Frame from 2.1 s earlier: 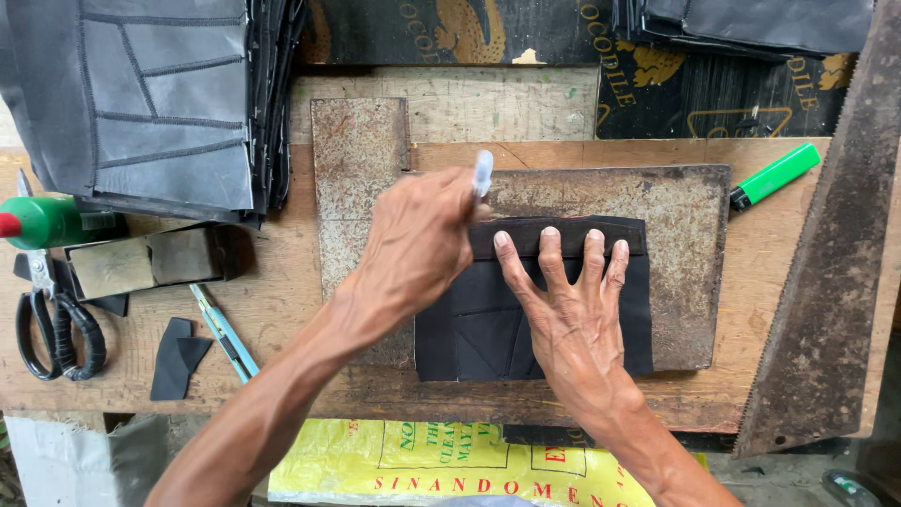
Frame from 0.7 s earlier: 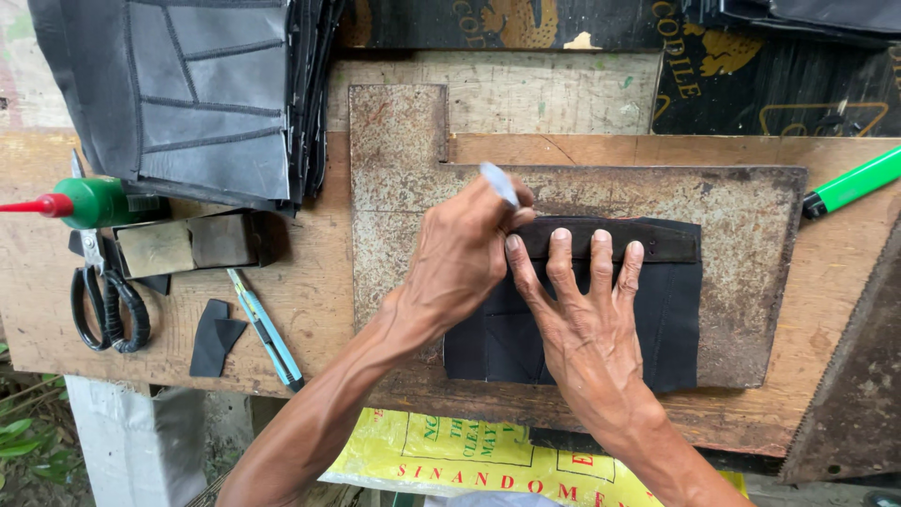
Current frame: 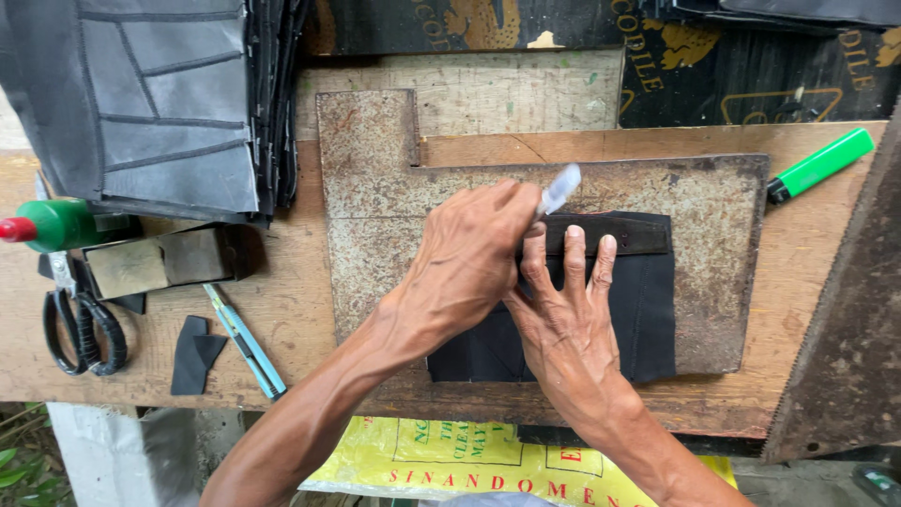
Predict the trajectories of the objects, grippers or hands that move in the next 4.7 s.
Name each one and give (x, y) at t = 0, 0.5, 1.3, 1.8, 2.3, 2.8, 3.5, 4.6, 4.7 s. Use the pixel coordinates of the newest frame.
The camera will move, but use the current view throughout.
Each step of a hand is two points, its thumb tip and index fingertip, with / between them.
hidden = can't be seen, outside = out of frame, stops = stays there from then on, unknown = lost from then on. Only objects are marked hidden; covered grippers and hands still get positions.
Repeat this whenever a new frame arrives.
clear ballpoint pen: (553, 196) (485, 166) (657, 198) (368, 203) (380, 212) (429, 207) (391, 252) (445, 222) (455, 245)
dark template strip: (556, 235) (558, 237) (609, 233) (552, 240) (550, 240) (557, 241) (550, 243) (547, 244) (550, 235)
left hand: (525, 219)/(520, 209) (505, 205)/(507, 192) (571, 218)/(586, 196) (415, 212)/(422, 208) (417, 227)/(415, 217) (459, 206)/(472, 196) (414, 264)/(417, 255) (458, 245)/(457, 237) (461, 249)/(460, 241)
right hand: (530, 309)/(497, 263) (536, 304)/(494, 246) (526, 313)/(497, 265) (539, 300)/(483, 244) (542, 304)/(478, 248) (542, 302)/(481, 249) (545, 299)/(477, 246) (541, 306)/(486, 245) (535, 303)/(485, 245)

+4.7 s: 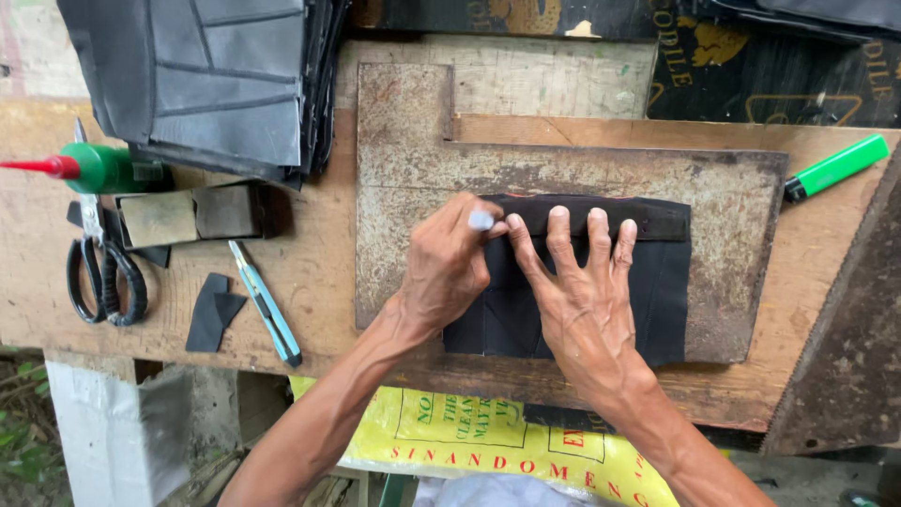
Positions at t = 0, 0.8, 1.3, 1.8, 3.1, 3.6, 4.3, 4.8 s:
clear ballpoint pen: (484, 221) (683, 188) (694, 223) (514, 157) (419, 216) (489, 232) (608, 189) (671, 223)
dark template strip: (574, 218) (512, 216) (515, 215) (619, 208) (751, 153) (750, 152) (745, 157) (743, 155)
left hand: (489, 226)/(490, 216) (644, 227)/(665, 206) (643, 226)/(677, 215) (550, 202)/(581, 189) (471, 221)/(475, 216) (486, 229)/(494, 220) (632, 217)/(639, 207) (643, 238)/(661, 220)
right hand: (555, 286)/(511, 224) (529, 282)/(524, 230) (529, 285)/(524, 243) (595, 262)/(573, 214) (734, 222)/(769, 226) (735, 221)/(767, 227) (732, 223)/(763, 225) (726, 222)/(757, 229)

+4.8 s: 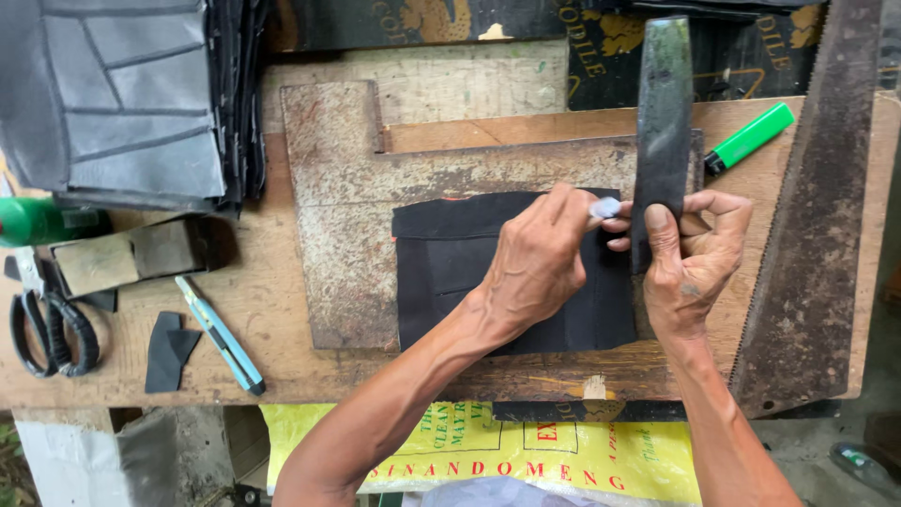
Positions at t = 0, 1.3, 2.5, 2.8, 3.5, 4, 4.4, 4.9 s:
clear ballpoint pen: (600, 213) (374, 183) outside outside outside outside (281, 136) (407, 140)
dark template strip: (663, 141) (702, 132) (735, 125) (715, 122) (612, 150) (588, 161) (804, 138) (645, 160)
black patchwork leather panel: (511, 273) (507, 269) outside outside stops
black patchwork leather panel: (99, 77) (99, 77) (99, 77) (99, 77) (45, 37) outside (481, 255) (513, 233)
left hand: (577, 230)/(590, 211) (393, 220)/(395, 215) outside outside (41, 163)/outside outside (353, 196)/(343, 174) (409, 184)/(392, 184)
right hand: (655, 207)/(685, 211) (678, 201)/(706, 204) (706, 190)/(724, 189) (693, 192)/(720, 186) (616, 199)/(634, 190) (597, 219)/(629, 197) (753, 227)/(767, 222) (672, 219)/(675, 199)

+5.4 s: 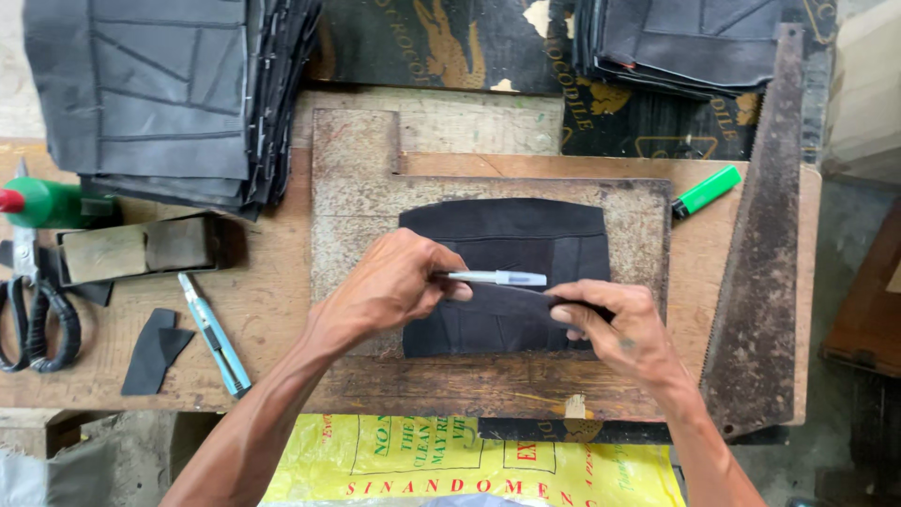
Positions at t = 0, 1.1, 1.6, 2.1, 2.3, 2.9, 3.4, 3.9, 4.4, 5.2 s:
clear ballpoint pen: (486, 277) (463, 188) (464, 189) (468, 191) (470, 191) (452, 180) (449, 184) (452, 185) (465, 190) (456, 191)
dark template strip: (528, 297) (515, 224) (516, 226) (517, 227) (518, 226) (501, 227) stops
left hand: (444, 287)/(464, 278) (449, 218)/(449, 207) (449, 218)/(451, 208) (449, 218)/(452, 208) (451, 219)/(452, 208) (434, 223)/(439, 200) (420, 223)/(430, 206) (418, 225)/(430, 209) (425, 224)/(435, 211) (422, 221)/(428, 208)
right hand: (559, 315)/(550, 298) (617, 233)/(609, 222) (617, 233)/(608, 222) (609, 235)/(610, 224) (605, 230)/(611, 224) (597, 229)/(603, 229) (596, 227)/(604, 227) (596, 227)/(605, 230) (602, 230)/(612, 233) (624, 239)/(607, 231)

